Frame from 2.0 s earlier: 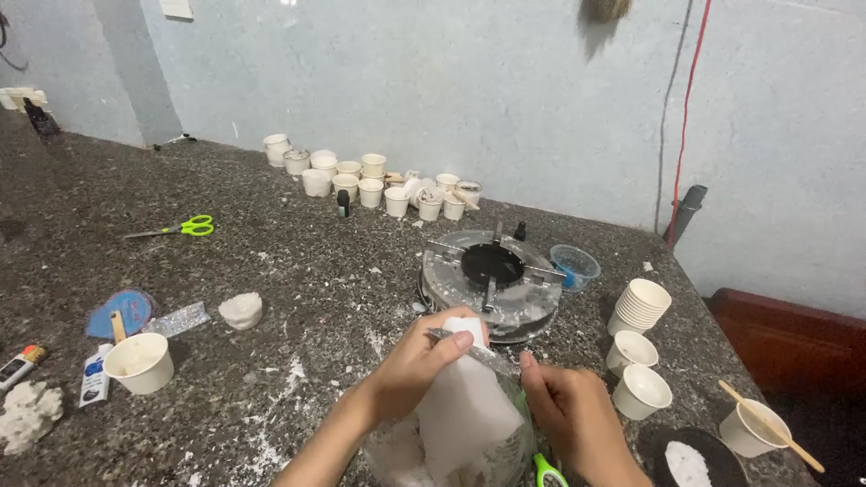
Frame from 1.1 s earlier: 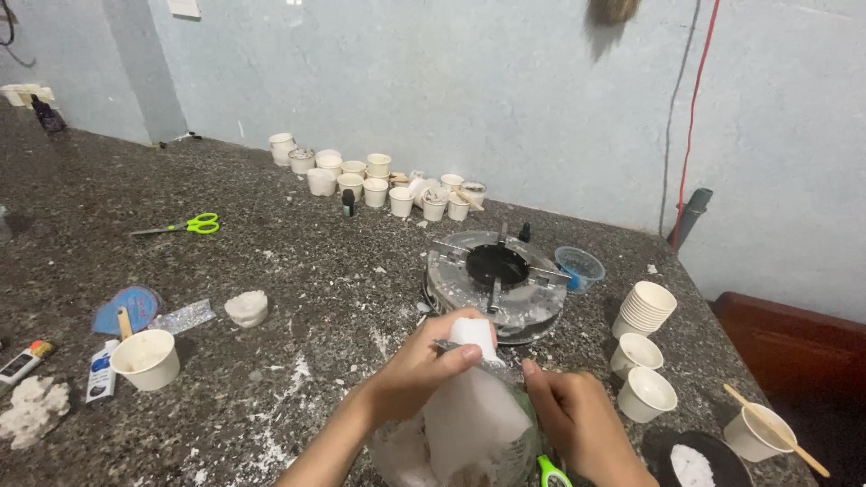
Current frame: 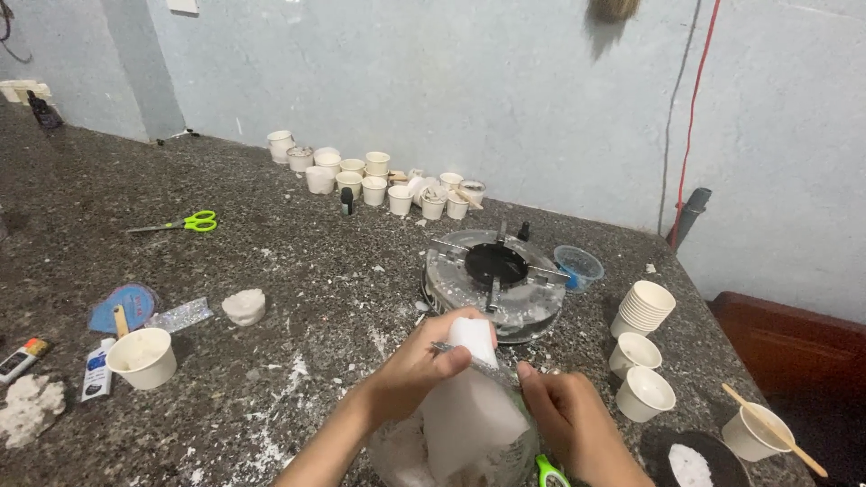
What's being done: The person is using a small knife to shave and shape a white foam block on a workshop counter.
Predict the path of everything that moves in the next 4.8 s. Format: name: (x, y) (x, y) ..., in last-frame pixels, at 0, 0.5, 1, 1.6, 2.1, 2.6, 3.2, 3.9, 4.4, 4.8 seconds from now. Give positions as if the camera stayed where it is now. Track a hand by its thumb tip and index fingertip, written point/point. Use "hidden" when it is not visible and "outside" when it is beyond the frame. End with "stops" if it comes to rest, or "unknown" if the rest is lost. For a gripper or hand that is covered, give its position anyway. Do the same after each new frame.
small knife: (494, 372) (494, 365) (496, 363) (498, 364) (497, 362) (497, 361) (499, 358) stops
left hand: (467, 350)/(479, 358) (476, 342)/(482, 354) (484, 344)/(484, 352) (466, 341)/(500, 343) (482, 337)/(489, 348) (485, 333)/(479, 353) (484, 328)/(481, 351) (482, 331)/(492, 340) (482, 330)/(493, 340) (477, 320)/(484, 372)

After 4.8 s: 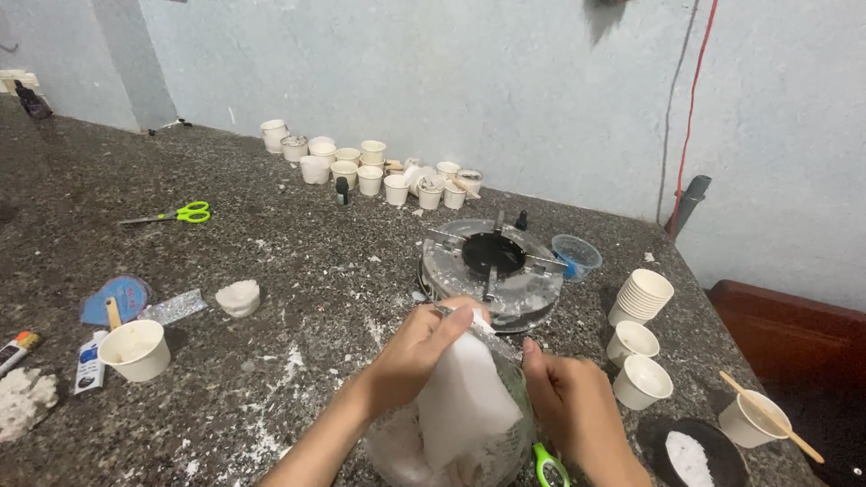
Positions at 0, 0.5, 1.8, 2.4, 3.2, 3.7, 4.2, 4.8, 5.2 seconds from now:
left hand: (473, 309)/(480, 362) (470, 325)/(488, 338) (465, 322)/(480, 339) (467, 315)/(485, 338) (473, 317)/(479, 348) (467, 306)/(473, 346) (467, 307)/(480, 343) stops

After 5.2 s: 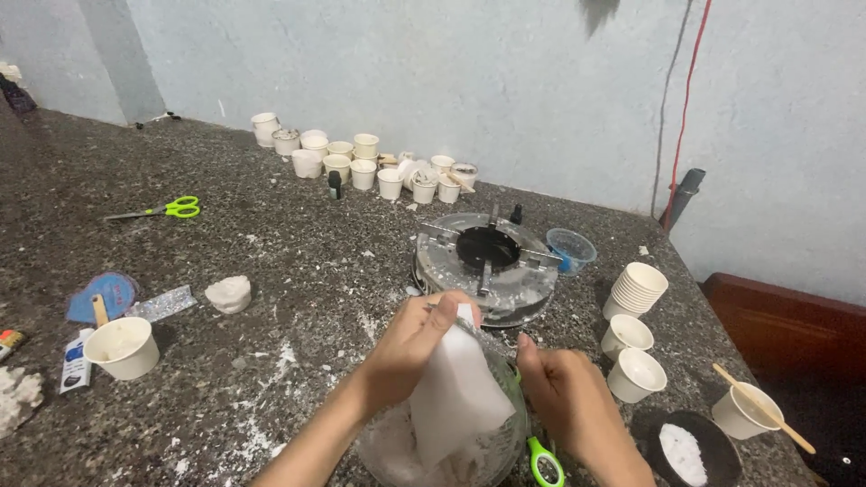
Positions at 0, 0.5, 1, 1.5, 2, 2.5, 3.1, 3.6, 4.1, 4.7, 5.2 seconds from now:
small knife: (490, 342) (485, 350) (487, 348) (488, 347) (488, 347) (488, 346) (489, 343) (485, 340) (484, 336) (484, 331) (478, 357)
left hand: (456, 301)/(477, 336) (462, 304)/(471, 341) (464, 303)/(477, 337) (464, 302)/(475, 335) (463, 300)/(473, 336) (463, 301)/(476, 336) (458, 303)/(493, 305) (455, 299)/(436, 358) (451, 299)/(422, 355) (442, 296)/(427, 354) (429, 343)/(487, 327)
right hand: (515, 343)/(553, 398) (511, 347)/(552, 402) (512, 345)/(555, 393) (514, 341)/(552, 393) (514, 344)/(549, 395) (515, 343)/(546, 403) (516, 342)/(548, 399) (514, 343)/(541, 403) (512, 340)/(540, 400) (510, 337)/(534, 402) (504, 353)/(537, 411)

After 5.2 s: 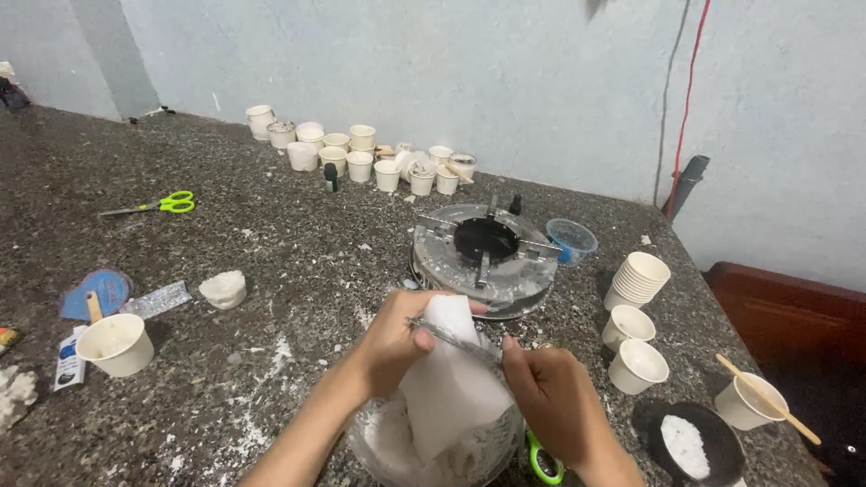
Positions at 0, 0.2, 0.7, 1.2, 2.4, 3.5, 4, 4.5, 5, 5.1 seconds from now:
white foam block: (451, 377) (451, 376) (451, 375) (451, 378) (445, 371) (447, 351) (465, 358) stops
small knife: (475, 349) (476, 347) (476, 344) (482, 336) (474, 338) (470, 351) (468, 351) (457, 357) (469, 347) (475, 345)
left hand: (421, 335)/(484, 318) (447, 316)/(478, 326) (446, 297)/(438, 346) (446, 289)/(481, 327) (378, 305)/(434, 324) (460, 360)/(406, 320) (461, 373)/(441, 286) (439, 330)/(455, 286) (469, 327)/(471, 291) (473, 327)/(467, 289)
right hand: (502, 344)/(535, 403) (503, 342)/(534, 405) (504, 338)/(533, 402) (507, 336)/(529, 400) (509, 332)/(547, 386) (507, 344)/(539, 395) (496, 346)/(546, 389) (489, 349)/(534, 395) (501, 344)/(544, 387) (505, 340)/(548, 383)

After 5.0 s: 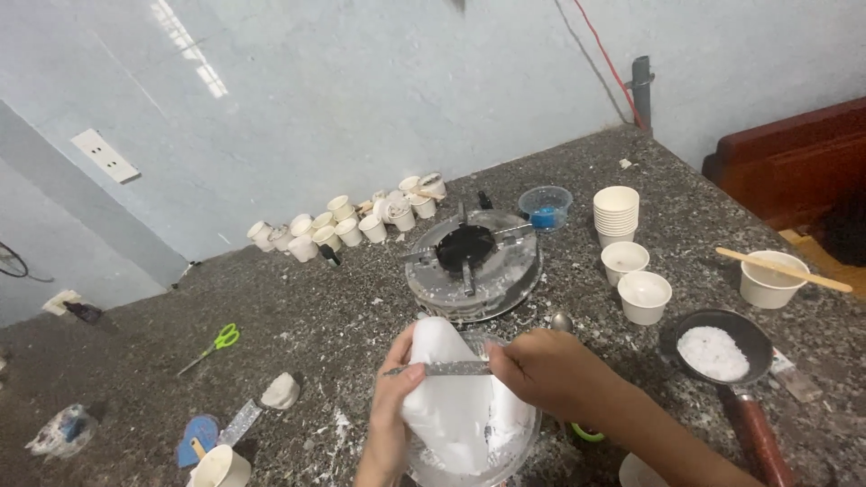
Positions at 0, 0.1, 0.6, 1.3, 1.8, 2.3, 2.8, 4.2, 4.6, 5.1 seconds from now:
small knife: (461, 368) (466, 364) (472, 352) (469, 344) (476, 337) (478, 370) (483, 348) (478, 372) (475, 365) (477, 347)
left hand: (422, 367)/(437, 324) (427, 365)/(434, 322) (436, 351)/(434, 329) (434, 349)/(433, 349) (434, 335)/(435, 359) (426, 357)/(411, 376) (427, 357)/(448, 332) (425, 354)/(449, 338) (425, 354)/(451, 335) (426, 355)/(451, 331)
right hand: (488, 352)/(540, 373) (491, 348)/(543, 368) (500, 348)/(538, 365) (498, 341)/(532, 371) (499, 331)/(538, 375) (496, 346)/(546, 383) (507, 328)/(534, 376) (498, 347)/(554, 373) (497, 340)/(553, 365) (502, 329)/(553, 357)

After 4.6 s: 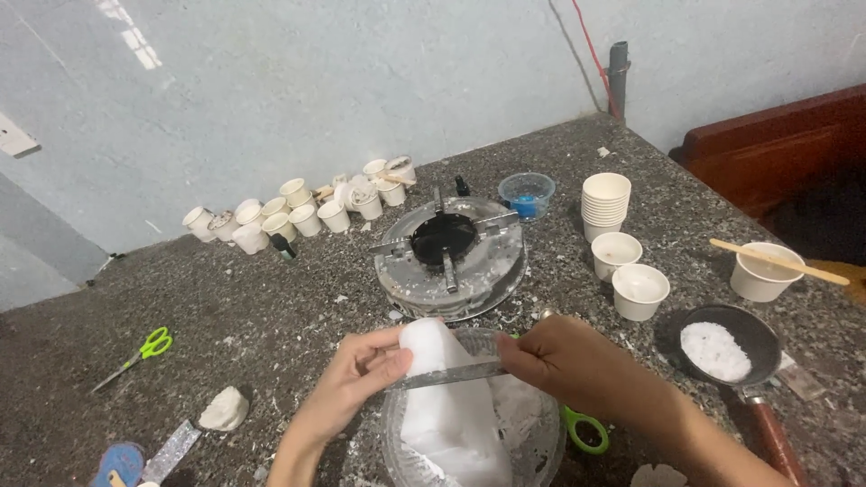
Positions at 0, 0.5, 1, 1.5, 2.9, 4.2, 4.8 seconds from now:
small knife: (467, 372) (468, 350) (472, 391) (467, 389) (470, 347) (470, 397) (468, 395)
right hand: (492, 342)/(557, 369) (496, 329)/(555, 359) (491, 357)/(558, 382) (491, 355)/(555, 384) (505, 325)/(554, 371) (491, 358)/(549, 397) (491, 353)/(548, 377)

